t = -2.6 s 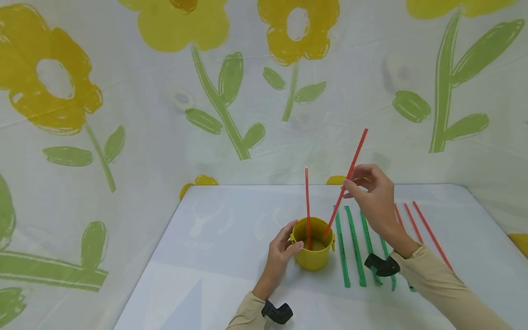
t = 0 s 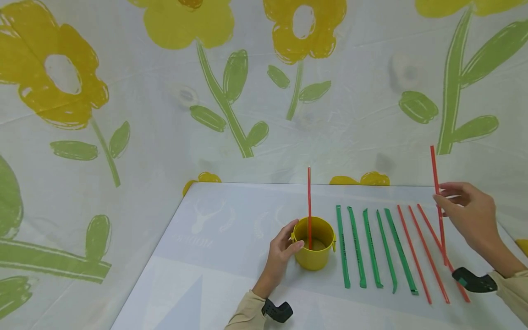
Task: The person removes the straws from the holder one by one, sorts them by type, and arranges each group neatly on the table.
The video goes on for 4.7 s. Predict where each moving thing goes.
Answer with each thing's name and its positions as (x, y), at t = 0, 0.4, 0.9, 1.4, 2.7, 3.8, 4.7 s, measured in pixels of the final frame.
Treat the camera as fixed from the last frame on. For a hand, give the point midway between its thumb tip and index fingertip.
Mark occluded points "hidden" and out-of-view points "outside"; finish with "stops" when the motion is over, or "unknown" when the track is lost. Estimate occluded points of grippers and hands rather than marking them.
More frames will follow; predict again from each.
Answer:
red straw: (439, 205) (446, 212) (450, 220) (452, 231) (455, 248) hidden (458, 252)
right hand: (439, 190) (444, 196) (448, 207) (452, 221) (445, 227) (389, 206) (352, 203)

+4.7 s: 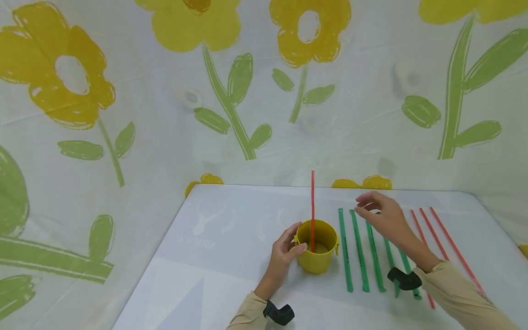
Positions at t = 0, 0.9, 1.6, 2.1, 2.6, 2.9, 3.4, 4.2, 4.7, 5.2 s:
red straw: (313, 211) (313, 211) (314, 211) (317, 209) (330, 201) (337, 192) (357, 179) (395, 182) (418, 192) (438, 204)
right hand: (355, 206) (329, 203) (313, 201) (315, 200) (331, 185) (340, 178) (362, 168) (398, 166) (420, 173) (439, 182)

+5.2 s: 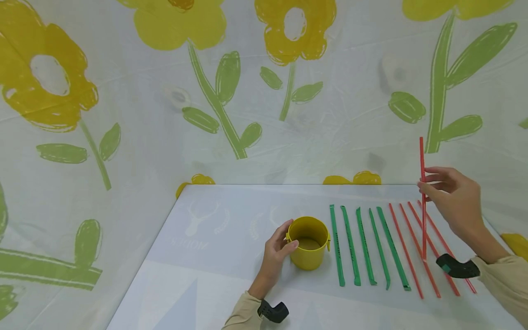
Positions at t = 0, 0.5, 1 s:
red straw: (423, 198) (437, 207) (447, 210)
right hand: (424, 176) (435, 183) (445, 189)

